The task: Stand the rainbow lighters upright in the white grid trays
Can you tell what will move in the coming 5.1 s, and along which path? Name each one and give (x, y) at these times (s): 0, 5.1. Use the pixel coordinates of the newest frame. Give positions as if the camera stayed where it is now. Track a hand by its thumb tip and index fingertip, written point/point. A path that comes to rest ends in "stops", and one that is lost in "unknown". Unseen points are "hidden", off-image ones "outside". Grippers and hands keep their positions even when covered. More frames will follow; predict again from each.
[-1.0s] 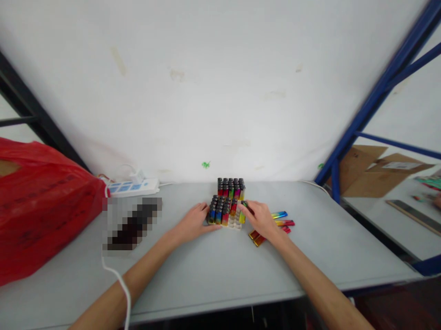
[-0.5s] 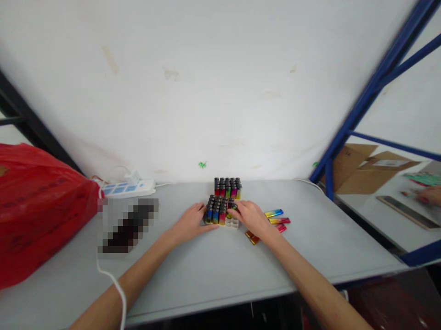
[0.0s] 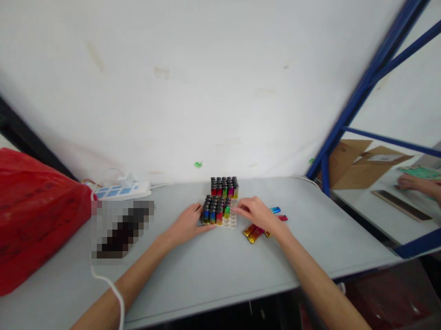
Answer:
red-gold rainbow lighter: (249, 230) (247, 216)
right hand: (234, 208)/(239, 212) (252, 218)/(254, 216)

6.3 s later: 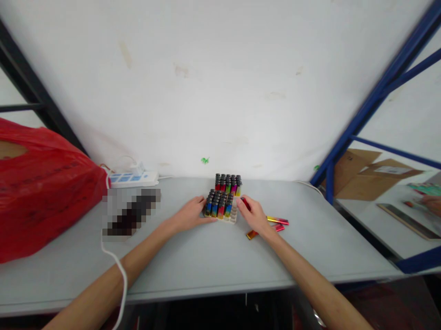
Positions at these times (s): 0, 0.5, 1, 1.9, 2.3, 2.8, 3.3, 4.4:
red-gold rainbow lighter: (246, 204) (235, 211) (228, 212) stops
red-yellow rainbow lighter: (278, 221) (278, 221) (273, 209) (265, 188) (250, 195) (245, 197) (238, 200) (236, 201)
magenta-gold rainbow lighter: (253, 235) (253, 235) (253, 235) (253, 235) (253, 235) (253, 235) (253, 235) (250, 224)
right hand: (237, 200)/(240, 210) (230, 208)/(235, 217) (248, 205)/(250, 213) (266, 178)/(264, 181) (241, 190)/(248, 202) (239, 192)/(243, 201) (234, 198)/(239, 205) (254, 227)/(255, 225)

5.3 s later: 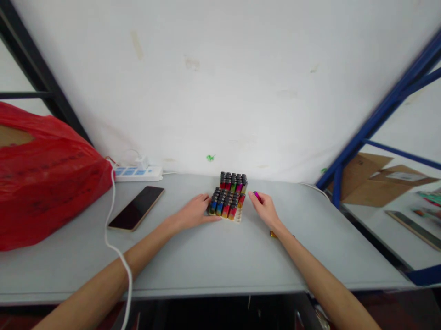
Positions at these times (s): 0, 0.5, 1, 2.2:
magenta-gold rainbow lighter: (258, 197) (258, 199) (258, 200) (243, 203)
right hand: (249, 192)/(256, 204) (250, 194)/(256, 206) (249, 196)/(255, 207) (239, 203)/(243, 209)

